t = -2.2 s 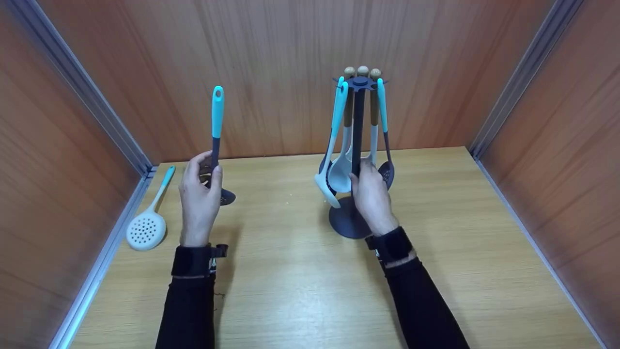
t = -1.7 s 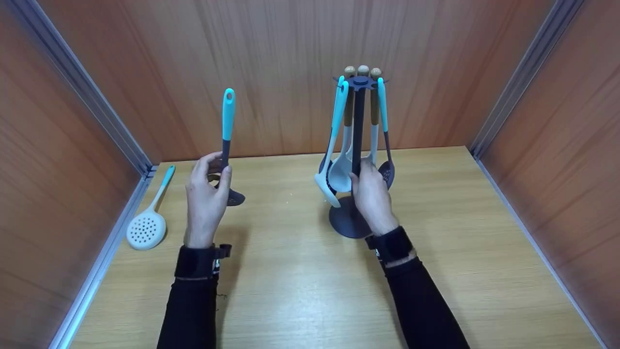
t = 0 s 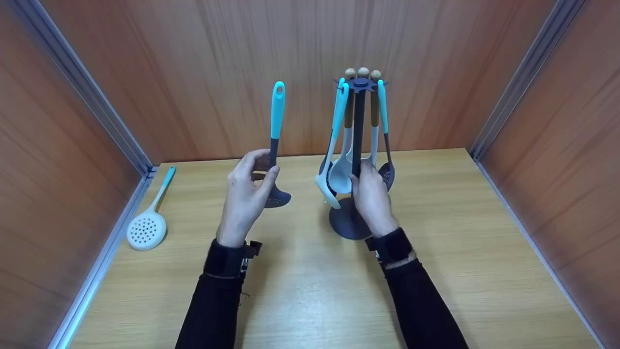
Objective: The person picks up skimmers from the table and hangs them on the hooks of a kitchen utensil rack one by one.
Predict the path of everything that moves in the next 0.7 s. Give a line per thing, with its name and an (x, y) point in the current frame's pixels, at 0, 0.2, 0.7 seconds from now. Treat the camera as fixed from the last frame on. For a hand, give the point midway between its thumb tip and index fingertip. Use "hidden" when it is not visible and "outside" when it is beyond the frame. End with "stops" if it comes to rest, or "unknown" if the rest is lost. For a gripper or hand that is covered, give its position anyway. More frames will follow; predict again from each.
dark gray skimmer with turquoise handle: (274, 147) (280, 147) (294, 145)
left hand: (271, 161) (277, 159) (291, 157)

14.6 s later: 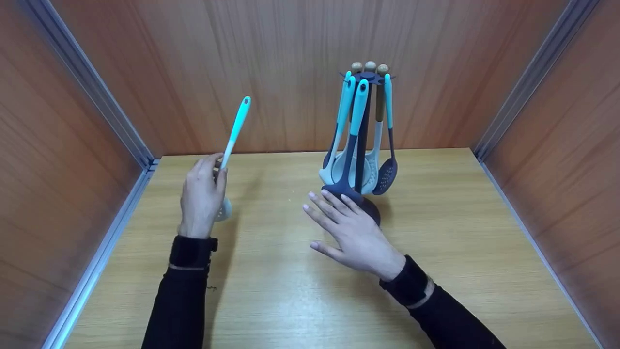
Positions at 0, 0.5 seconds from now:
white skimmer with turquoise handle: (225, 161) (240, 159)
left hand: (218, 162) (233, 161)

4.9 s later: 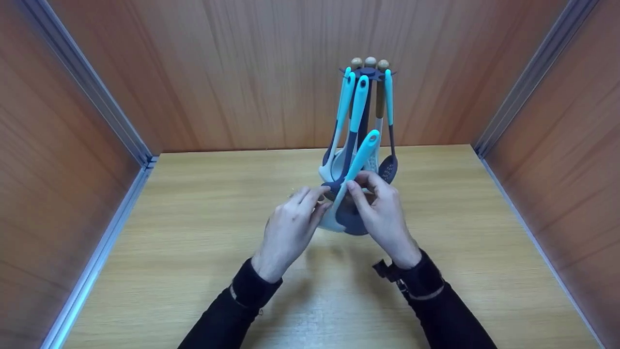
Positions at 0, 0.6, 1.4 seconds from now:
white skimmer with turquoise handle: (344, 189) (364, 175) (380, 156)
left hand: (325, 198) (300, 181) (280, 177)
right hand: (344, 179) (361, 165) (378, 144)

